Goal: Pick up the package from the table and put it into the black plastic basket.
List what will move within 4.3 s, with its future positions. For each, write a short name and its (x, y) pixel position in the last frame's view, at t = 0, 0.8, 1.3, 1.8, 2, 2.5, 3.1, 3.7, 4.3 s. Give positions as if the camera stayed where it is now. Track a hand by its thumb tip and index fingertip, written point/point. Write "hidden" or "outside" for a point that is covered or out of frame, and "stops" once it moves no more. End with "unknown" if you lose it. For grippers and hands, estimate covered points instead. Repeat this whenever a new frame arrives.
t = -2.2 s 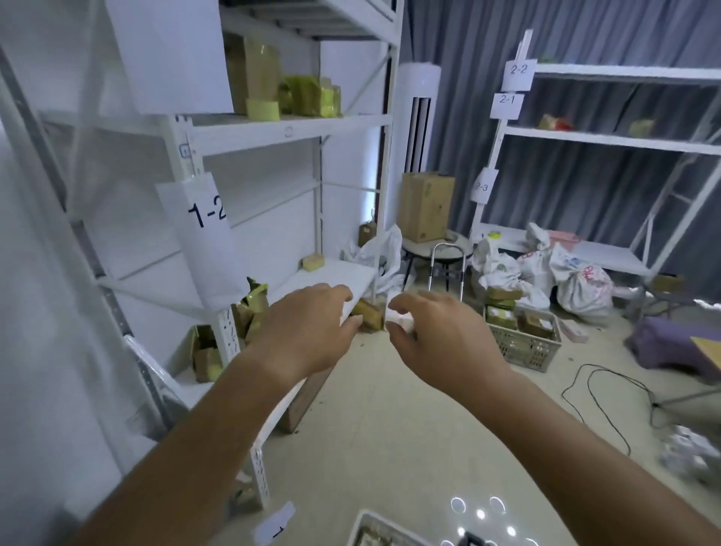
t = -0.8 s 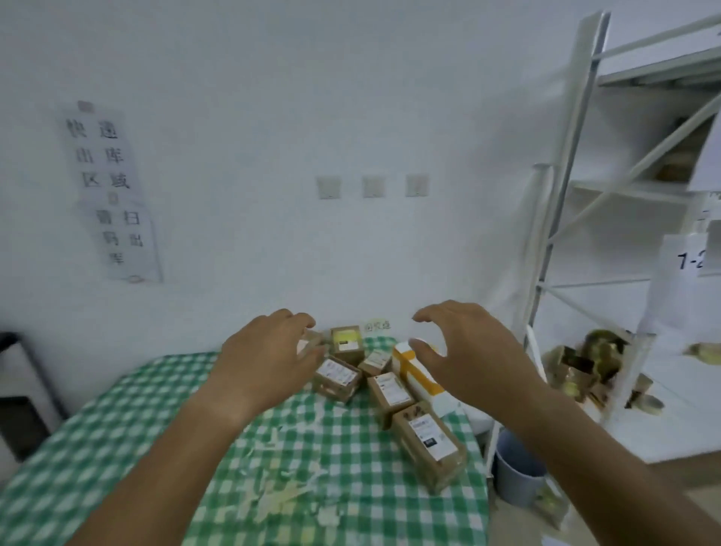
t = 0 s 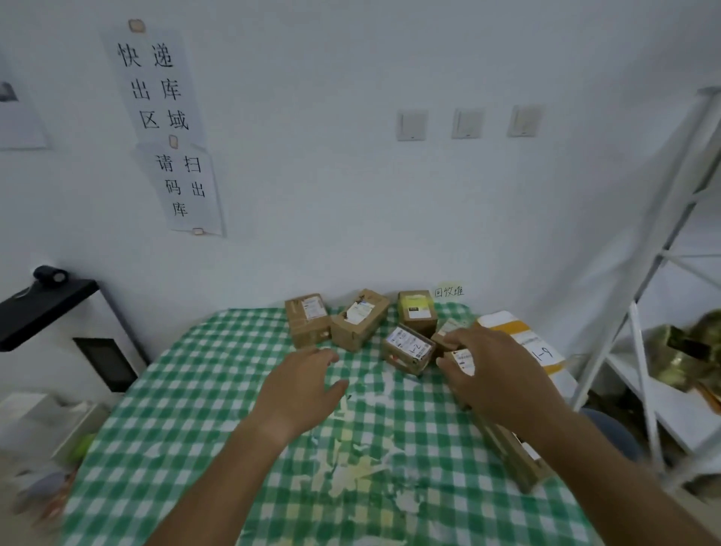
small cardboard box marked 1-2: (408, 349) (408, 349) (411, 344) (420, 272) (437, 244) (584, 162) outside (589, 194) hidden
left hand: (348, 373)/(338, 349) (424, 362)/(397, 337) (428, 358)/(396, 326) (416, 302)/(410, 240) (430, 283)/(431, 199) (538, 198)/(511, 174) (671, 213)/(656, 198) (531, 209)/(547, 220) unknown
right hand: (438, 357)/(441, 336) (455, 346)/(456, 340) (447, 348)/(445, 339) (446, 286)/(458, 282) (457, 249)/(467, 252) (641, 200)/(632, 192) outside (626, 222)/(625, 227) unknown

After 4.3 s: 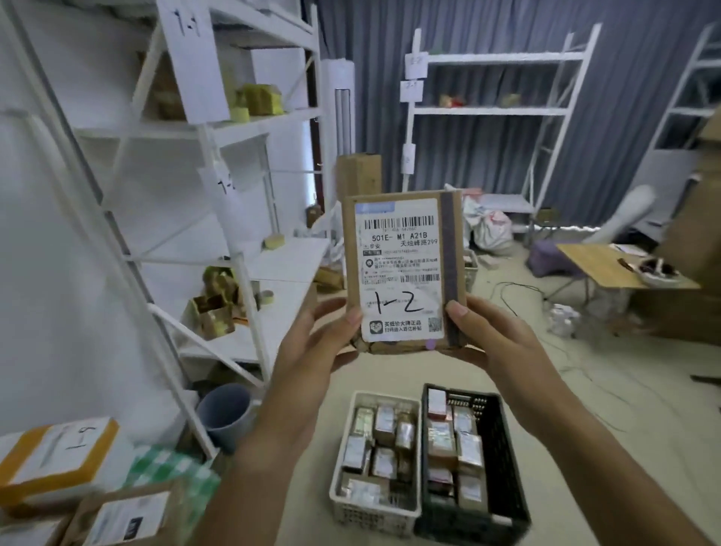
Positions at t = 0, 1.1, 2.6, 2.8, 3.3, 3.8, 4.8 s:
small cardboard box marked 1-2: (403, 271) (494, 295) (476, 431) (480, 419) (480, 419) hidden hidden
left hand: (360, 312)/(352, 301) (477, 305)/(471, 309) (467, 439)/(460, 440) (468, 422)/(463, 424) (487, 315)/(478, 311) (472, 238)/(456, 232) outside
right hand: (454, 305)/(430, 290) (513, 311)/(513, 307) (484, 440)/(484, 443) (492, 424)/(497, 427) (502, 312)/(498, 305) (491, 226)/(481, 218) outside

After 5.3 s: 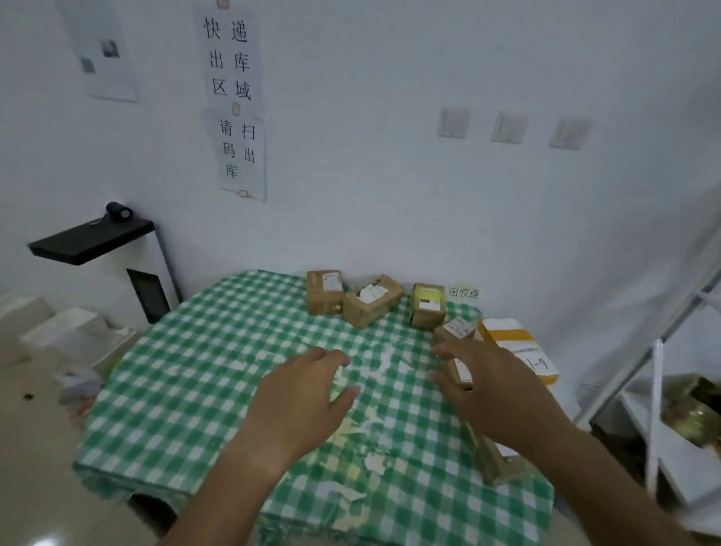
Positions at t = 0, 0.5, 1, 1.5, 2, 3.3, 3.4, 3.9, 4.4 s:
long cardboard box with 010 label and black scribbles: (498, 455) (498, 455) (497, 443) (465, 427) (472, 252) (482, 170) (461, 179) (398, 218) (369, 238)
left hand: (360, 377)/(352, 349) (441, 360)/(434, 347) (402, 336)/(402, 329) (390, 330)/(392, 325) (449, 264)/(448, 259) (439, 177)/(449, 170) (426, 186)/(434, 180) (382, 220)/(381, 222) (352, 236)/(348, 236)
right hand: (428, 372)/(430, 350) (502, 372)/(501, 371) (483, 441)/(527, 426) (425, 398)/(483, 426) (441, 275)/(511, 251) (499, 192)/(500, 192) (499, 230)/(497, 232) (450, 380)/(486, 380) (446, 364)/(487, 372)

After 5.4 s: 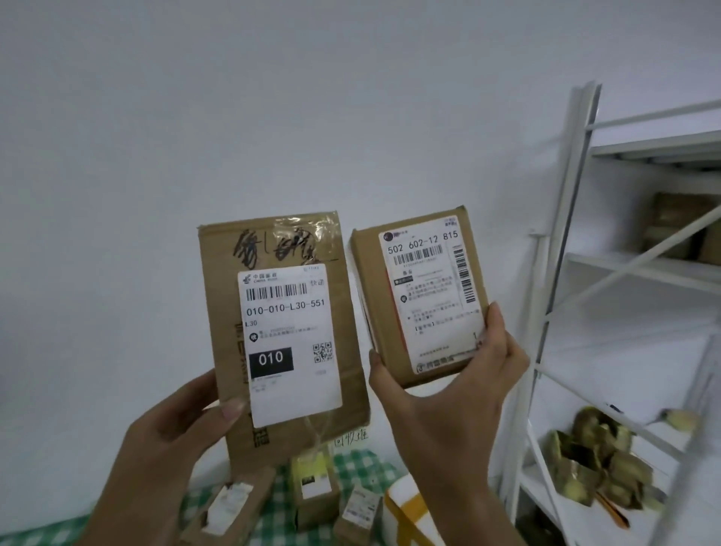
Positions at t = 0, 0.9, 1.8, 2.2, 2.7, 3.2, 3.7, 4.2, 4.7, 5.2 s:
long cardboard box with 010 label and black scribbles: (284, 341) (301, 334) outside hidden hidden outside outside outside outside outside
cardboard box with 502 602-12 label: (421, 295) (470, 301) hidden hidden hidden hidden hidden hidden hidden hidden
left hand: (232, 421)/(235, 369) (261, 430)/(272, 364) outside unknown
right hand: (366, 367)/(486, 303) (404, 376)/(542, 316) unknown

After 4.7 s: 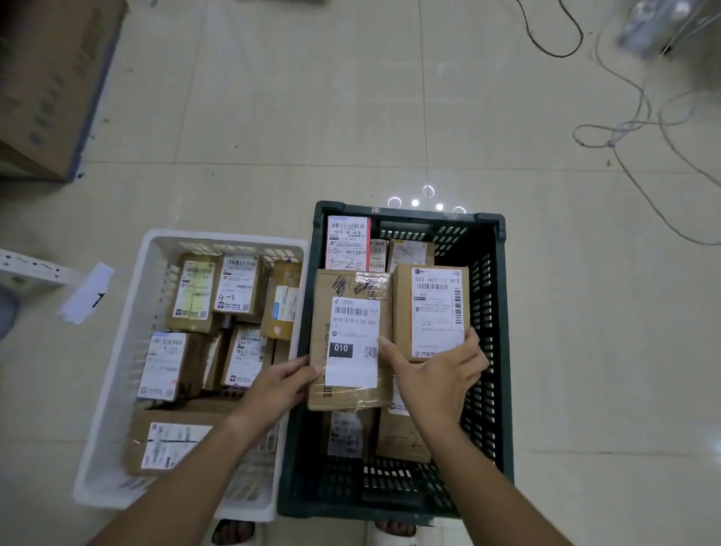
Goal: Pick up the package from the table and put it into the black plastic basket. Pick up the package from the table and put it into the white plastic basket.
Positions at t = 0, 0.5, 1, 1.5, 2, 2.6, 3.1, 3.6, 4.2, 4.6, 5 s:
left hand: (318, 368)/(326, 360) (313, 356)/(307, 353) (265, 307)/(264, 290) unknown
right hand: (377, 343)/(470, 330) (371, 345)/(472, 328) (427, 345)/(493, 266) unknown

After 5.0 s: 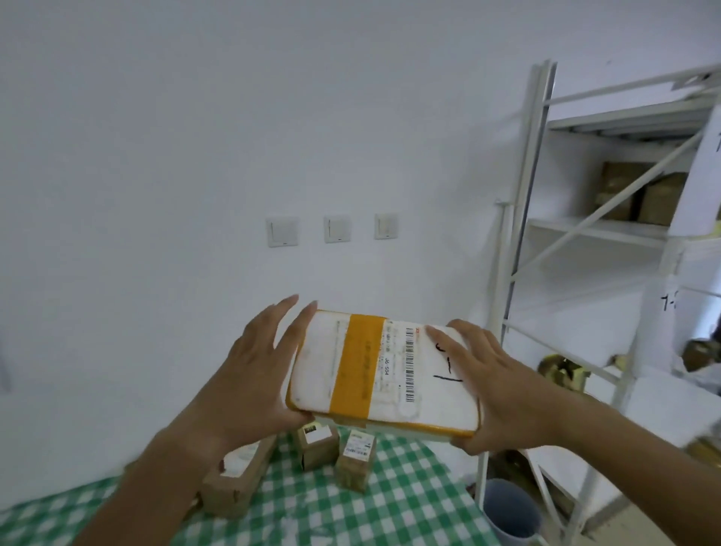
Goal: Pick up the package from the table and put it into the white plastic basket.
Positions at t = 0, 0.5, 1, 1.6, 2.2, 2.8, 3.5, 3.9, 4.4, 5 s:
white foam box with orange tape marked 6-1: (384, 374) (381, 305) (387, 265) (454, 252) (453, 246) (646, 290) outside outside outside outside
left hand: (327, 419)/(309, 299) (359, 408)/(290, 283) (429, 364)/(308, 281) (476, 341)/(379, 265) (421, 325)/(405, 278) (591, 370)/(562, 322) outside unknown
right hand: (448, 446)/(433, 321) (454, 321)/(479, 228) (426, 300)/(444, 258) (506, 284)/(509, 239) (517, 279)/(496, 227) outside/(713, 277) unknown

